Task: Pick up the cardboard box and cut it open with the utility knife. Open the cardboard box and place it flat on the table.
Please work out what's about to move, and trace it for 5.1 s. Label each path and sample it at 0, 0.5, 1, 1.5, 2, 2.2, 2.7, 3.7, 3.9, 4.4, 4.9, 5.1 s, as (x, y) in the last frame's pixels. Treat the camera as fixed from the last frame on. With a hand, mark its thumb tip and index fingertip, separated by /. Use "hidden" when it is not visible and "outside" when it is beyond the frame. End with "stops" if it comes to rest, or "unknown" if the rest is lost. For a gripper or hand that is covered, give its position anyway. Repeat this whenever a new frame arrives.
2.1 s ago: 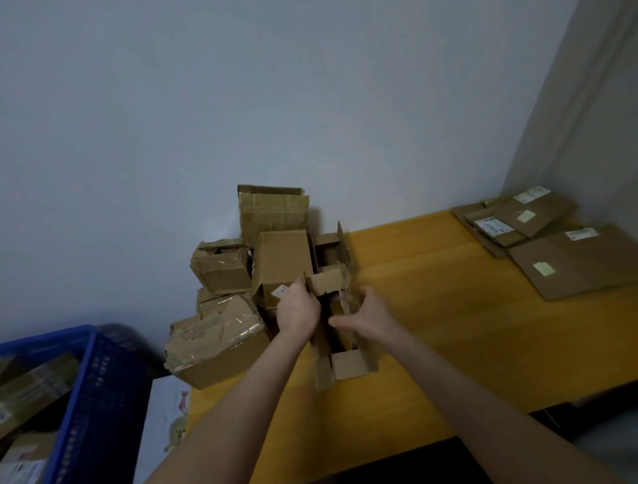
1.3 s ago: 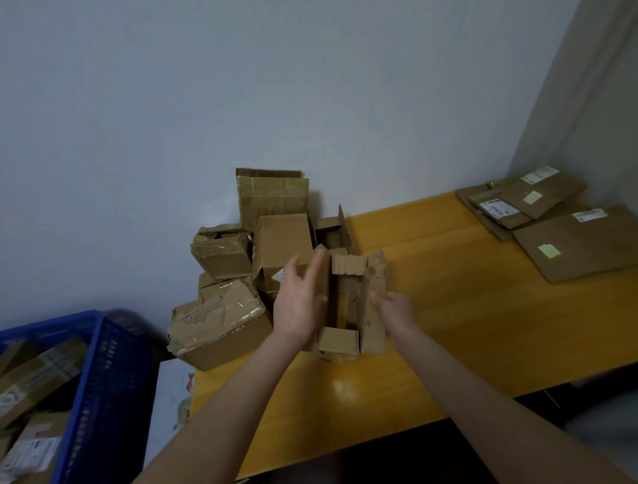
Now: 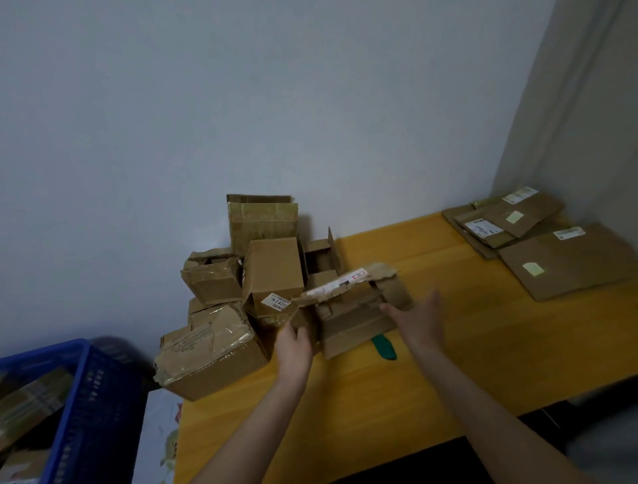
small cardboard box with red-marked shipping label: (351, 307) (357, 307) (371, 344) (351, 331) (349, 317) (346, 313) (365, 312) (366, 302) (367, 316) (361, 341) (340, 369) (330, 375)
left hand: (300, 328)/(308, 322) (295, 338)/(305, 326) (314, 368)/(328, 339) (325, 336)/(293, 297) (326, 333)/(302, 301) (326, 334)/(306, 305) (342, 336)/(326, 295) (312, 320)/(320, 314) (310, 332)/(324, 327) (331, 331)/(316, 339) (308, 372)/(295, 370) (295, 374)/(279, 373)
right hand: (379, 301)/(427, 283) (408, 302)/(402, 296) (397, 327)/(397, 344) (374, 333)/(375, 319) (382, 309)/(384, 307) (382, 295)/(385, 290) (376, 304)/(391, 297) (409, 272)/(402, 279) (412, 277)/(404, 302) (406, 338)/(402, 318) (382, 356)/(377, 341) (382, 331)/(381, 326)

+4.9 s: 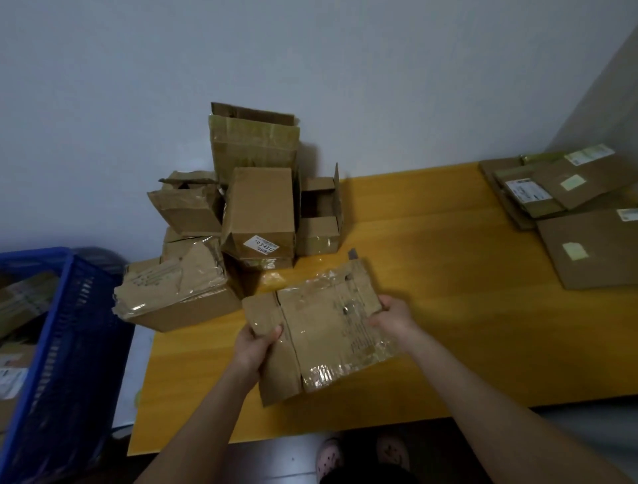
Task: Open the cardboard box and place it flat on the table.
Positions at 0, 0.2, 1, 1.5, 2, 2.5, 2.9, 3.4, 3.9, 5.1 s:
small cardboard box with red-marked shipping label: (319, 330) (309, 334) (339, 322) (343, 329) (343, 329) (346, 326) (346, 327) (343, 328) (340, 318) (499, 235)
left hand: (283, 329)/(271, 322) (270, 327)/(255, 321) (312, 298)/(293, 276) (340, 299)/(332, 274) (337, 304)/(328, 280) (338, 336)/(325, 309) (339, 336)/(326, 311) (338, 302)/(332, 280) (321, 299)/(303, 268) (502, 241)/(500, 239)
right hand: (369, 325)/(367, 305) (375, 296)/(375, 289) (337, 313)/(344, 277) (341, 306)/(343, 282) (342, 305)/(344, 281) (344, 323)/(349, 296) (344, 322)/(350, 298) (346, 299)/(353, 275) (373, 305)/(383, 276) (620, 235)/(624, 230)

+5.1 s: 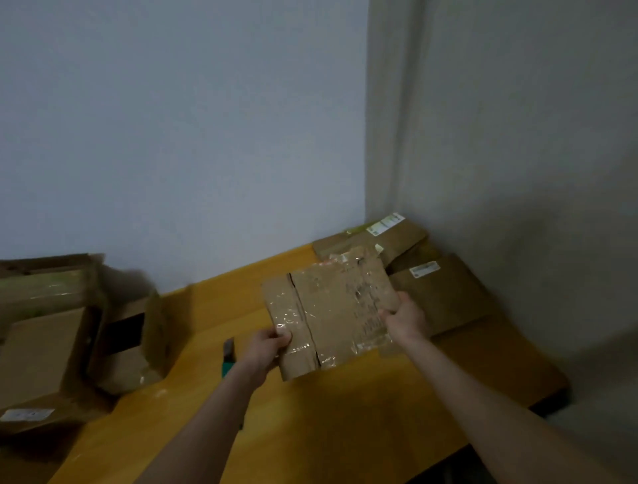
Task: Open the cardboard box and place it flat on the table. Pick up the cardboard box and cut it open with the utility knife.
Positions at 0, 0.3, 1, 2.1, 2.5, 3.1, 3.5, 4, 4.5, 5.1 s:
small cardboard box with red-marked shipping label: (332, 311) (378, 286) (409, 274) (397, 260) (395, 250) (376, 250) stops
taped brown cardboard box with printed flap: outside outside outside outside outside outside outside outside outside (97, 472)
left hand: (291, 338)/(293, 334) (351, 306)/(349, 298) (381, 277)/(376, 275) (327, 323)/(311, 312) (338, 313)/(324, 302) (274, 334)/(256, 314) (147, 378)/(143, 351) outside outside outside
right hand: (380, 308)/(386, 301) (433, 272)/(447, 254) (398, 295)/(406, 260) (395, 285)/(376, 254) (388, 248)/(361, 231) (315, 287)/(313, 261) (173, 350)/(176, 316) outside/(19, 425) outside/(15, 456) (77, 468)/(121, 459)

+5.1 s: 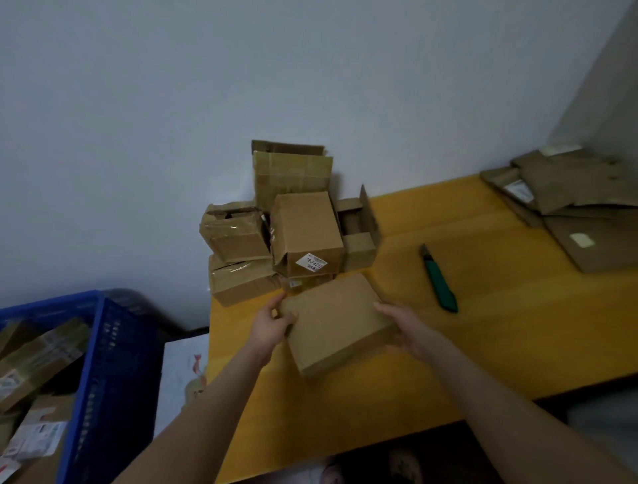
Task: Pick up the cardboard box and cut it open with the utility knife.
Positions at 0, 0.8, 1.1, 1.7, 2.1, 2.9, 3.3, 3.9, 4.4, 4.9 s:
taped brown cardboard box with printed flap: (337, 322) (333, 320) (331, 324) (320, 313) (315, 307) (316, 312) (315, 314) (318, 318) (341, 354) (352, 334)
green utility knife: (438, 280) (416, 288) (401, 306) (379, 290) (383, 293) (403, 330) (410, 339) (425, 342) (371, 314) (352, 292)
left hand: (297, 313)/(288, 295) (365, 332)/(334, 291) (309, 339)/(273, 330) (318, 335)/(282, 289) (333, 322)/(329, 264) (337, 331)/(325, 268) (337, 330)/(325, 270) (345, 332)/(322, 273) (331, 316)/(306, 313) (327, 311)/(304, 306)
right hand: (371, 303)/(379, 310) (427, 302)/(435, 289) (395, 315)/(389, 313) (372, 303)/(372, 300) (373, 287)/(376, 296) (394, 319)/(392, 302) (399, 333)/(394, 310) (414, 334)/(414, 331) (362, 304)/(369, 309) (341, 285)/(348, 283)

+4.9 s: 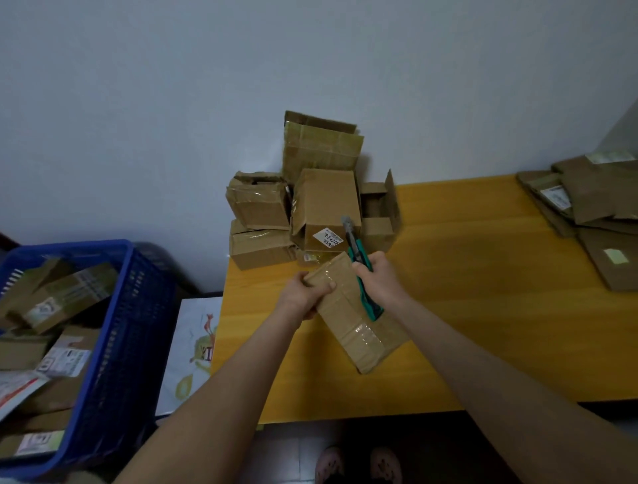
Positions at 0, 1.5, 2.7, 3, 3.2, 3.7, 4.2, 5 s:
taped brown cardboard box with printed flap: (357, 312) (372, 319) (363, 311) (365, 314) (364, 317) (366, 324) (357, 310) (359, 311)
green utility knife: (363, 270) (391, 281) (374, 284) (375, 287) (375, 295) (373, 297) (379, 303) (374, 298)
left hand: (335, 285)/(315, 278) (347, 280)/(336, 267) (329, 261)/(331, 262) (328, 263)/(330, 265) (329, 265)/(331, 267) (326, 268)/(330, 271) (316, 261)/(318, 264) (320, 268)/(320, 271)
right hand: (353, 261)/(360, 260) (381, 267)/(388, 269) (371, 286)/(372, 265) (374, 288)/(368, 271) (373, 298)/(369, 277) (381, 299)/(371, 286) (382, 300)/(374, 286) (373, 299)/(367, 283)

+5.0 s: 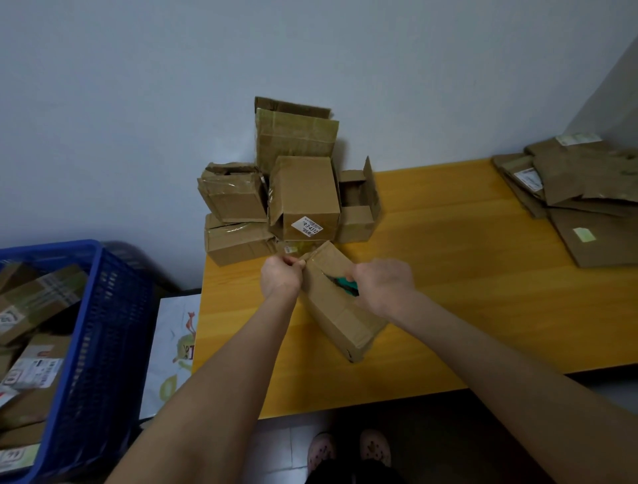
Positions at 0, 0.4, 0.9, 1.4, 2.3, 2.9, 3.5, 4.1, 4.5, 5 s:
taped brown cardboard box with printed flap: (341, 301) (339, 296) (328, 296) (321, 282) (315, 275) (315, 276) (314, 278) (318, 287) (331, 284) (342, 292)
green utility knife: (355, 288) (361, 293) (371, 302) (373, 279) (394, 299) (400, 302) (401, 313) (407, 288) (400, 278) (404, 274)
left hand: (300, 260)/(299, 264) (297, 258)/(296, 261) (284, 259)/(283, 266) (274, 266)/(269, 278) (342, 300)/(345, 238) (343, 300)/(345, 238) (345, 299)/(342, 241) (346, 297)/(330, 237) (354, 295)/(327, 243) (341, 290)/(326, 248)
right hand: (354, 289)/(347, 273) (362, 295)/(352, 277) (372, 306)/(359, 283) (363, 278)/(374, 283) (388, 294)/(388, 274) (393, 295)/(392, 275) (392, 306)/(391, 286) (400, 283)/(411, 281) (402, 286)/(414, 274) (345, 286)/(355, 287)

